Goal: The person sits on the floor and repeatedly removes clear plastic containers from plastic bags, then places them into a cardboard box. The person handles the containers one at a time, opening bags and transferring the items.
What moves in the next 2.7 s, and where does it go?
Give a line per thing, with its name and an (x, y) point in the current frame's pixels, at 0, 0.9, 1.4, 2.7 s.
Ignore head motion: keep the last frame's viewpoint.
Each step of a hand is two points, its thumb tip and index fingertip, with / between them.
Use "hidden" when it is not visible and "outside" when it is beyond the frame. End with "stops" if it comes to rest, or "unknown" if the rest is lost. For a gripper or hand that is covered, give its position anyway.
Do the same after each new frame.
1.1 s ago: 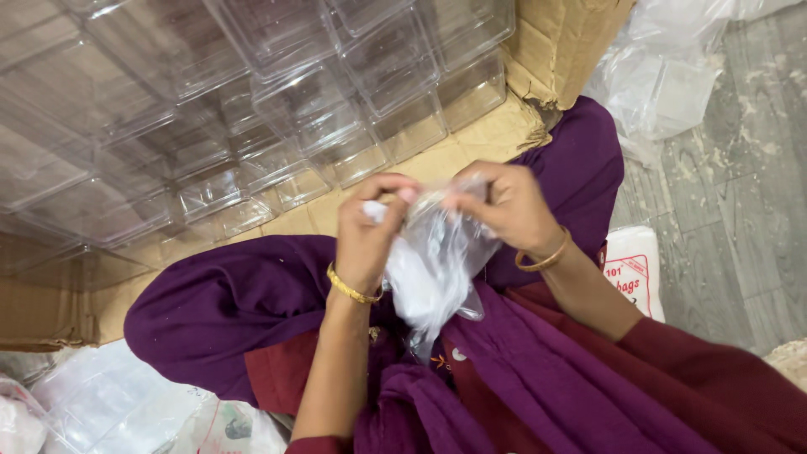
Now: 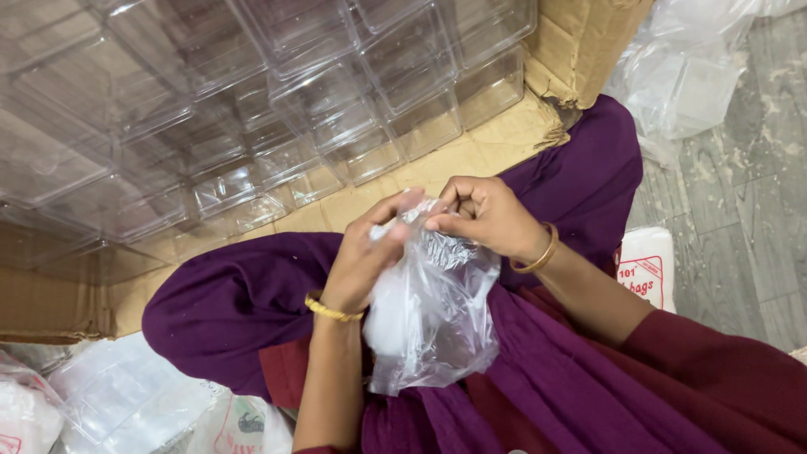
clear plastic bag: (439, 303) (412, 214) (335, 168) (439, 185)
white cloth: (392, 315) (345, 248) (329, 215) (366, 246)
clear plastic container: (325, 107) (325, 107) (324, 108) (424, 199)
left hand: (399, 221)/(414, 206) (320, 160)/(319, 166) (281, 105)/(288, 104) (399, 186)/(396, 175)
right hand: (435, 224)/(440, 219) (407, 118)/(395, 124) (371, 99)/(358, 52) (444, 171)/(443, 167)

